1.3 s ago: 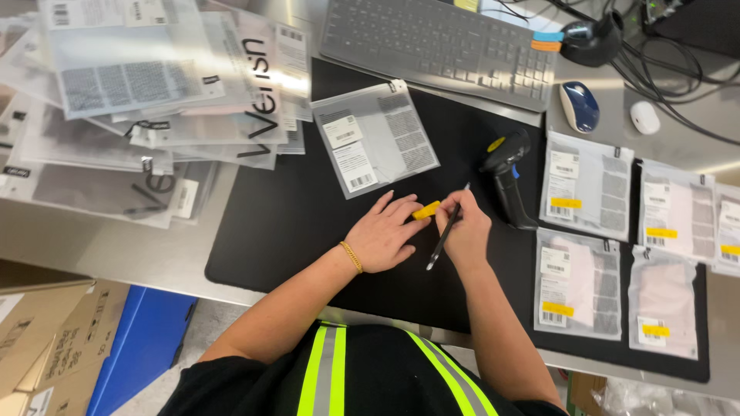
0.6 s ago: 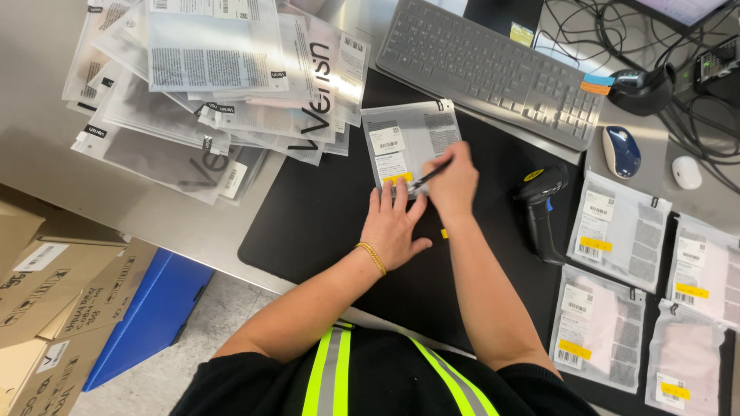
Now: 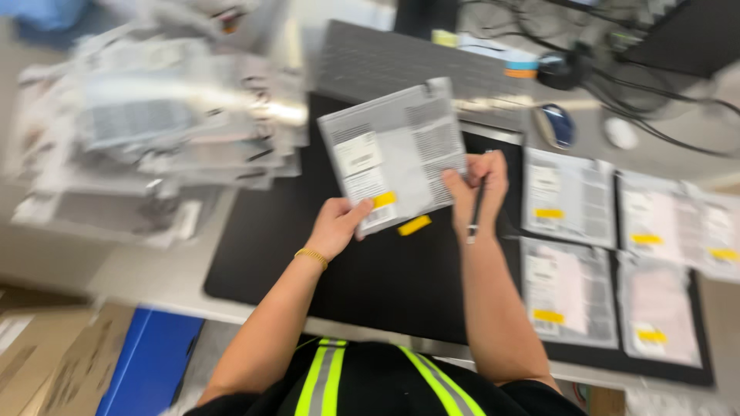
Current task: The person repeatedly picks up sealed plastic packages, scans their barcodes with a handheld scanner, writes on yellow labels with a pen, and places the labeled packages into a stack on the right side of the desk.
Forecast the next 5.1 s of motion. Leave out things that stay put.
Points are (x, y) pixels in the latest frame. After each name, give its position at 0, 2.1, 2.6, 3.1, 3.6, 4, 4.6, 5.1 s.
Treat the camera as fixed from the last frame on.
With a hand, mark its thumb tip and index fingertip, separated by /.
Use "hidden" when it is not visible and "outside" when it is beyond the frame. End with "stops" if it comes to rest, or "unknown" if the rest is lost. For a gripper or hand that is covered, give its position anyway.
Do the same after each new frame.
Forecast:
black pen: (476, 208) hidden (466, 204) (479, 208) (399, 258) (451, 206) (516, 328) (522, 293)
black handheld barcode scanner: (471, 179) (471, 179) (477, 171) (476, 175) (362, 230) (459, 176) (463, 188) (463, 188)
plastic package with white garment: (393, 156) (544, 258) (559, 282) (559, 282) (559, 282) (559, 282) (576, 289) (578, 283)
plastic package with light blue garment: (145, 98) (145, 98) (156, 102) (334, 161) (345, 156) stops
yellow label: (383, 200) (526, 301) (547, 307) stops
left hand: (368, 202)/(367, 221) (220, 141)/(197, 95) (214, 109)/(210, 97) (356, 122)/(321, 93) (309, 232)/(315, 210) (385, 253)/(397, 228) (396, 272)/(411, 242) (390, 264)/(404, 233)
right hand: (443, 167)/(473, 169) (524, 240)/(549, 244) (456, 201)/(478, 196) (462, 203)/(484, 201) (374, 244)/(389, 237) (440, 203)/(465, 195) (526, 307)/(550, 298) (525, 269)/(536, 270)

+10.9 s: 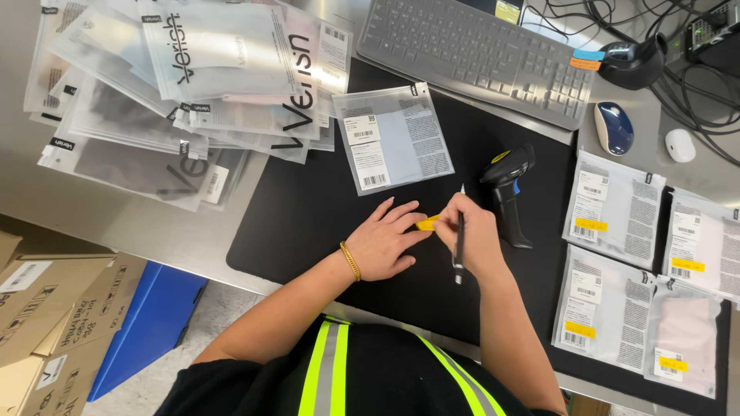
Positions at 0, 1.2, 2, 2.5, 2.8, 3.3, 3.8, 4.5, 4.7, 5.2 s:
black pen: (460, 236) (511, 205) outside (634, 238) (493, 205) (490, 204) (497, 197) (463, 214) (507, 204) (489, 218)
black handheld barcode scanner: (508, 191) (508, 191) (508, 191) (508, 191) (499, 174) (499, 168) (505, 169) (453, 181) (512, 183) (523, 191)
plastic package with light blue garment: (393, 138) (429, 148) (703, 233) (706, 239) stops
small plastic package with grey garment: (217, 50) (217, 50) (217, 50) (217, 50) (217, 50) (318, 50) (385, 126) (379, 132) stops
yellow label: (429, 222) (405, 195) (662, 251) (684, 259) stops
left hand: (410, 262)/(429, 232) (390, 197)/(384, 184) (382, 192)/(380, 170) (341, 186)/(340, 152) (299, 159)/(293, 122) (266, 53)/(286, 35) (410, 103)/(428, 97) (384, 252)/(402, 241) (397, 257)/(417, 240) (396, 258)/(417, 238)
right hand: (441, 216)/(460, 217) (470, 171)/(501, 173) (739, 263)/outside (625, 214)/(656, 222) (470, 202)/(503, 196) (475, 202)/(502, 198) (487, 198)/(509, 189) (446, 198)/(469, 196) (486, 199)/(518, 197) (498, 198)/(492, 217)

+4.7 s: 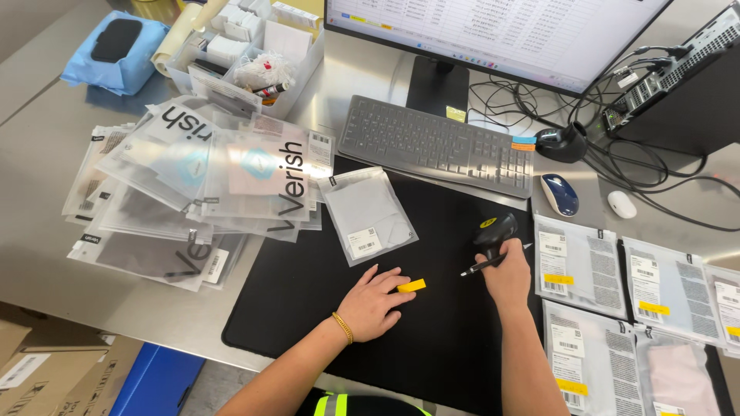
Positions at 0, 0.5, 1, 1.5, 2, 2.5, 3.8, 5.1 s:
black pen: (494, 260) (476, 272) (470, 292) (460, 292) (462, 292) (474, 293) (464, 283) (459, 295)
left hand: (398, 315)/(415, 297) (398, 316)/(415, 296) (403, 310)/(420, 285) stops
right hand: (475, 257)/(501, 253) (480, 254)/(478, 271) (438, 282)/(433, 285) (424, 280)/(430, 284) (427, 279)/(433, 284) (438, 272)/(442, 277) (430, 273)/(435, 277) (446, 264)/(438, 261)

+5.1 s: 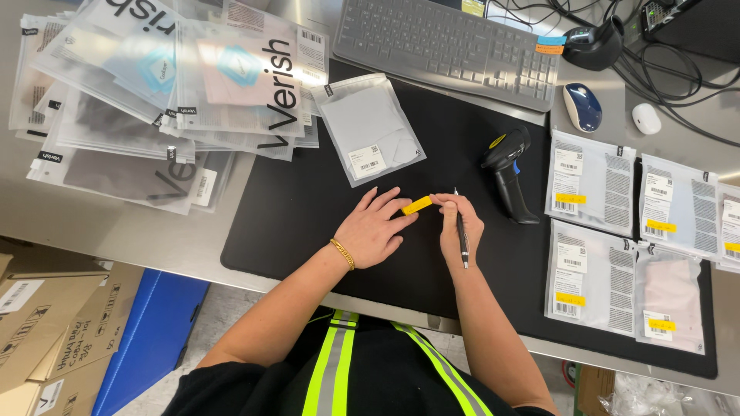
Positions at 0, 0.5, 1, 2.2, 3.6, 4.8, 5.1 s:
black pen: (460, 229) (449, 230) (415, 159) (567, 252) (531, 211) (501, 219) (455, 227)
black handheld barcode scanner: (506, 171) (506, 171) (506, 171) (506, 171) (506, 171) (472, 185) (420, 209)
small plastic package with grey garment: (369, 128) (369, 128) (369, 128) (527, 169) hidden hidden hidden
plastic package with pink garment: (240, 75) (240, 75) (240, 75) hidden (238, 57) (369, 137) (380, 136)
yellow label: (417, 205) (413, 205) (372, 161) (678, 249) hidden hidden hidden
left hand: (398, 241)/(414, 217) (399, 242)/(415, 217) (403, 228)/(406, 199) (491, 229)/(475, 163) (276, 129)/(243, 72) (337, 214)/(357, 191) (339, 216)/(363, 193)
right hand: (448, 197)/(439, 193) (434, 198)/(435, 196) (396, 148)/(412, 145) (562, 205)/(597, 212) (523, 197)/(555, 194) (476, 203)/(493, 202) (426, 219)/(442, 216)

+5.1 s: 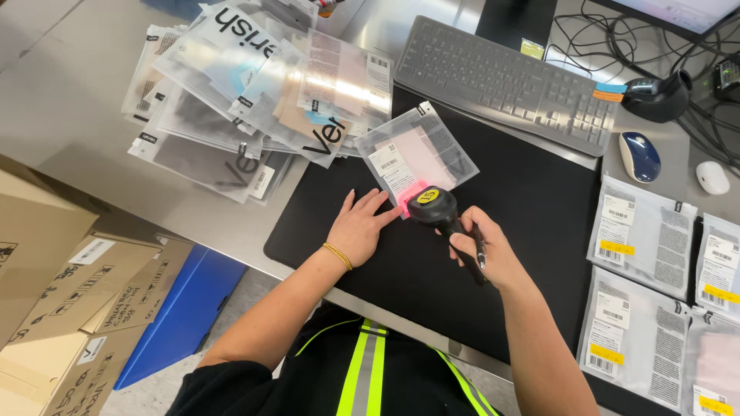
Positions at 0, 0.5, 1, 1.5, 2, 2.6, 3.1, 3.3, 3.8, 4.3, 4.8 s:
black pen: (479, 246) (535, 235) (521, 270) (495, 255) (492, 259) (502, 267) (496, 259) (505, 259) (513, 249) stops
black handheld barcode scanner: (447, 225) (529, 205) (549, 215) stops
left hand: (374, 226)/(398, 207) (384, 229)/(407, 208) (435, 272)/(456, 247) (442, 266)/(464, 238) (445, 265)/(465, 238) (441, 272)/(459, 245) (437, 271)/(454, 244) (439, 271)/(460, 243) stops
right hand: (452, 236)/(468, 235) (511, 234)/(539, 229) (505, 238)/(476, 231) (468, 229)/(459, 229) (465, 233)/(457, 232) (465, 240)/(465, 240) (459, 243)/(457, 240) (464, 240)/(465, 239) (471, 238)/(477, 243) stops

